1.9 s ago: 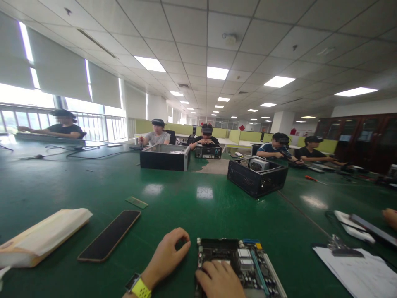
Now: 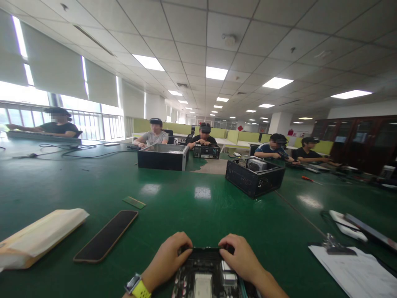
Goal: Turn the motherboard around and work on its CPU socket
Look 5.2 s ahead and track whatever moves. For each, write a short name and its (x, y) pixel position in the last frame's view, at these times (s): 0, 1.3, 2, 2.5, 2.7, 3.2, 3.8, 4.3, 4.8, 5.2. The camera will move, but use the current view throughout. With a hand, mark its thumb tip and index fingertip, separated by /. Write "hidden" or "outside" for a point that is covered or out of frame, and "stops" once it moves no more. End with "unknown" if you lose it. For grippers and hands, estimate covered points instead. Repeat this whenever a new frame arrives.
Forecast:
black computer motherboard: (214, 284) (215, 284) (214, 286) (214, 286) (215, 286) (228, 269) (241, 254) (273, 218) (222, 272) (217, 275)
left hand: (191, 250)/(192, 253) (182, 252)/(189, 248) (181, 253)/(189, 251) (181, 253)/(190, 249) (181, 254)/(191, 250) (182, 244)/(189, 239) (182, 241)/(187, 238) (184, 242)/(189, 240) (195, 258)/(198, 232) (195, 251)/(196, 245)

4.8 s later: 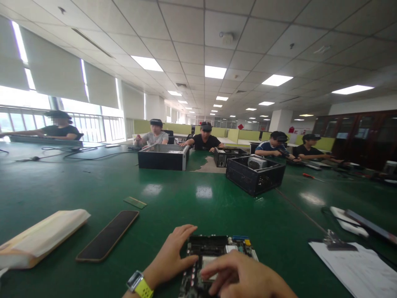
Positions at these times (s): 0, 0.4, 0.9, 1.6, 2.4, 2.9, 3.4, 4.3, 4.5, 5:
black computer motherboard: (221, 268) (217, 272) (214, 286) (213, 283) (213, 296) outside outside outside outside outside
left hand: (194, 256)/(197, 230) (194, 249)/(195, 242) (189, 248)/(191, 248) (189, 248)/(190, 248) (185, 259)/(187, 256) (185, 259)/(186, 257) (185, 260)/(186, 260) (189, 263)/(183, 264) (189, 262)/(182, 265) (187, 251)/(185, 257)
right hand: (216, 288)/(204, 272) (220, 242)/(216, 240) (221, 243)/(215, 243) (223, 243)/(217, 242) (226, 255)/(220, 253) (224, 254)/(220, 254) (223, 252)/(220, 255) outside/(187, 293) outside outside

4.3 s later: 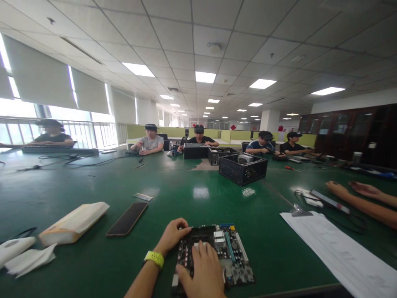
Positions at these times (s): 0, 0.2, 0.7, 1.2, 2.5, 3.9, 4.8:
black computer motherboard: (212, 255) (211, 253) (216, 250) (248, 204) (206, 256) stops
left hand: (192, 227)/(188, 230) (192, 227)/(187, 230) (191, 219)/(189, 225) (189, 219)/(190, 222) (189, 229)/(188, 229) (190, 227)/(189, 228) (182, 216)/(181, 223)
right hand: (180, 266)/(192, 244) (181, 268)/(190, 249) (178, 281)/(194, 252) (241, 216)/(242, 218) (211, 226)/(208, 228) (209, 227)/(207, 227) (167, 286)/(179, 262)

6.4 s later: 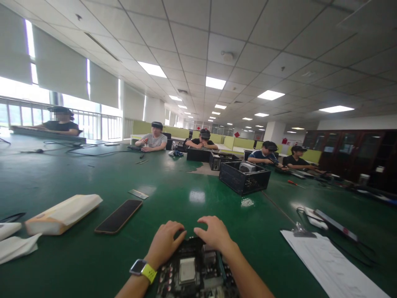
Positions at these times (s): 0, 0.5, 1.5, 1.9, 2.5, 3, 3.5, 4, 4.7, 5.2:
black computer motherboard: (197, 275) (197, 274) (201, 273) (204, 262) (246, 217) (212, 263) (200, 270) stops
left hand: (185, 233)/(185, 234) (179, 243)/(181, 242) (182, 229)/(181, 235) (177, 221)/(175, 232) (176, 221)/(175, 230) (183, 233)/(184, 225) (181, 239)/(183, 238) (178, 237)/(182, 236) stops
right hand: (194, 234)/(196, 227) (206, 239)/(203, 242) (165, 285)/(171, 258) (164, 294)/(169, 272) (228, 223)/(229, 219) (182, 270)/(184, 265) (208, 236)/(206, 237) (211, 238)/(207, 239) stops

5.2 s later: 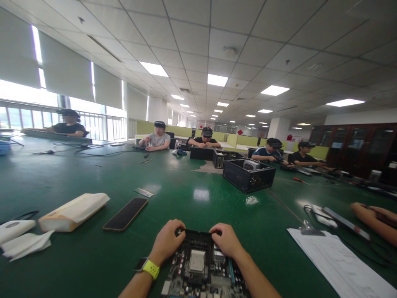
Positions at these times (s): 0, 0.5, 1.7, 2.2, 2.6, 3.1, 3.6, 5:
black computer motherboard: (205, 267) (205, 267) (225, 247) (255, 218) (212, 243) (210, 251) (212, 253) (214, 248)
left hand: (181, 233)/(185, 232) (182, 232)/(185, 232) (178, 222)/(179, 225) (190, 217)/(190, 219) (198, 231)/(201, 217) (193, 223)/(194, 225) (192, 223)/(194, 225) (190, 223)/(193, 221)
right hand: (215, 235)/(209, 235) (216, 236)/(210, 236) (188, 266)/(191, 247) (230, 219)/(231, 215) unknown

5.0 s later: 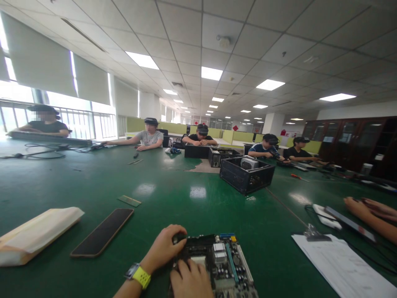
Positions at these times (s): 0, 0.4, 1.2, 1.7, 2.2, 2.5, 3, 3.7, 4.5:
black computer motherboard: (212, 270) (254, 217) (197, 275) (199, 278) (196, 276) (197, 276) (196, 276) (201, 270) (248, 220)
left hand: (182, 240)/(186, 236) (183, 231)/(184, 231) (186, 246)/(187, 234) (184, 244)/(184, 245) (177, 241)/(181, 241) (176, 240)/(179, 240) (176, 242)/(180, 242) (177, 225)/(178, 225) (176, 225)/(177, 226)

